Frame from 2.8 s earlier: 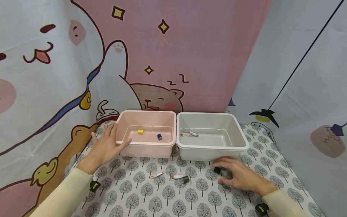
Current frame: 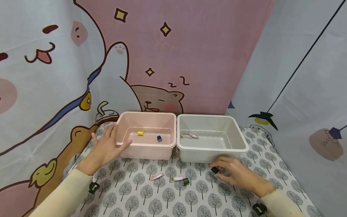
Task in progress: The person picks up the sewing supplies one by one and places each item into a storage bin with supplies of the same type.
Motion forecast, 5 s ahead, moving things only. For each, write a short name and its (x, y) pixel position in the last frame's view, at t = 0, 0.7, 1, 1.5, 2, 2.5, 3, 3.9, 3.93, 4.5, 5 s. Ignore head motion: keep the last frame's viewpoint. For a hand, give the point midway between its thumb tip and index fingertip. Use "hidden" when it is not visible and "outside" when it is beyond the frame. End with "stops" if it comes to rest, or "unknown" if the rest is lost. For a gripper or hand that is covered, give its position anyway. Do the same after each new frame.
black thread spool: (215, 170) (209, 169) (207, 167) (199, 162) (192, 152) (187, 144) (181, 137) (172, 129) (172, 129) (167, 125) (167, 123)
right hand: (217, 172) (211, 172) (208, 170) (201, 164) (194, 154) (189, 147) (183, 139) (173, 132) (173, 132) (169, 127) (168, 125)

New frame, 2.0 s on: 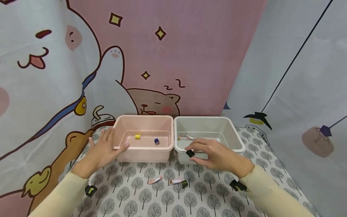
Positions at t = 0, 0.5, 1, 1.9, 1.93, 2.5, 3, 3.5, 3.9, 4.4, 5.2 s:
black thread spool: (190, 153) (185, 146) (179, 139) (169, 132) (169, 131) (165, 128) (164, 126) (162, 123) (161, 121) (161, 119) (165, 142)
right hand: (192, 156) (187, 149) (181, 141) (171, 134) (170, 134) (166, 130) (165, 128) (163, 125) (161, 123) (162, 121) (165, 121)

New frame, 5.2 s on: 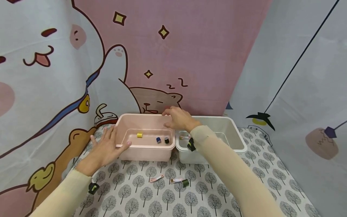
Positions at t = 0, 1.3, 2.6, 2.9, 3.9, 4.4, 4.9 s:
right hand: (167, 121) (169, 123) (174, 139) (174, 143) (179, 158) (180, 170) (182, 179)

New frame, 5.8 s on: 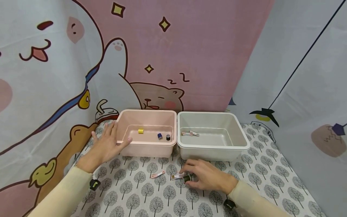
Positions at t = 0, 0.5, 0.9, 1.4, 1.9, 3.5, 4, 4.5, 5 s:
dark green thread spool: (187, 179) (187, 179) (187, 179) (187, 178) (186, 177) (183, 174) (181, 171) (178, 167) (177, 163)
right hand: (187, 180) (187, 182) (188, 182) (188, 181) (187, 180) (185, 177) (183, 174) (180, 170) (178, 166)

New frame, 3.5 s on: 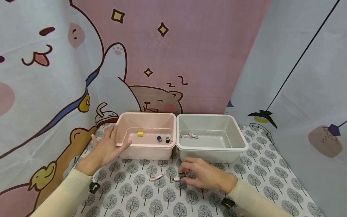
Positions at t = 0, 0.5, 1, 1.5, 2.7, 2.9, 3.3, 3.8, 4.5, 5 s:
dark green thread spool: (182, 175) (180, 172) (178, 169) (176, 164) (173, 153) (172, 151) (169, 146) (168, 140) (164, 130) (161, 124)
right hand: (184, 178) (182, 176) (180, 172) (178, 168) (174, 155) (173, 153) (171, 149) (171, 143) (166, 131) (163, 125)

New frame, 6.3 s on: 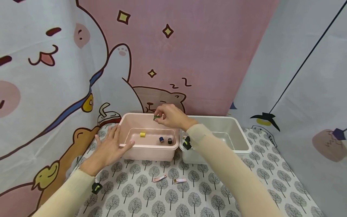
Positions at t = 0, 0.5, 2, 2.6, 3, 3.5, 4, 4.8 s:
dark green thread spool: (157, 118) (155, 117) (150, 139) stops
right hand: (158, 119) (158, 118) (156, 120) (158, 121) (158, 125) (162, 131) (165, 140) (172, 156)

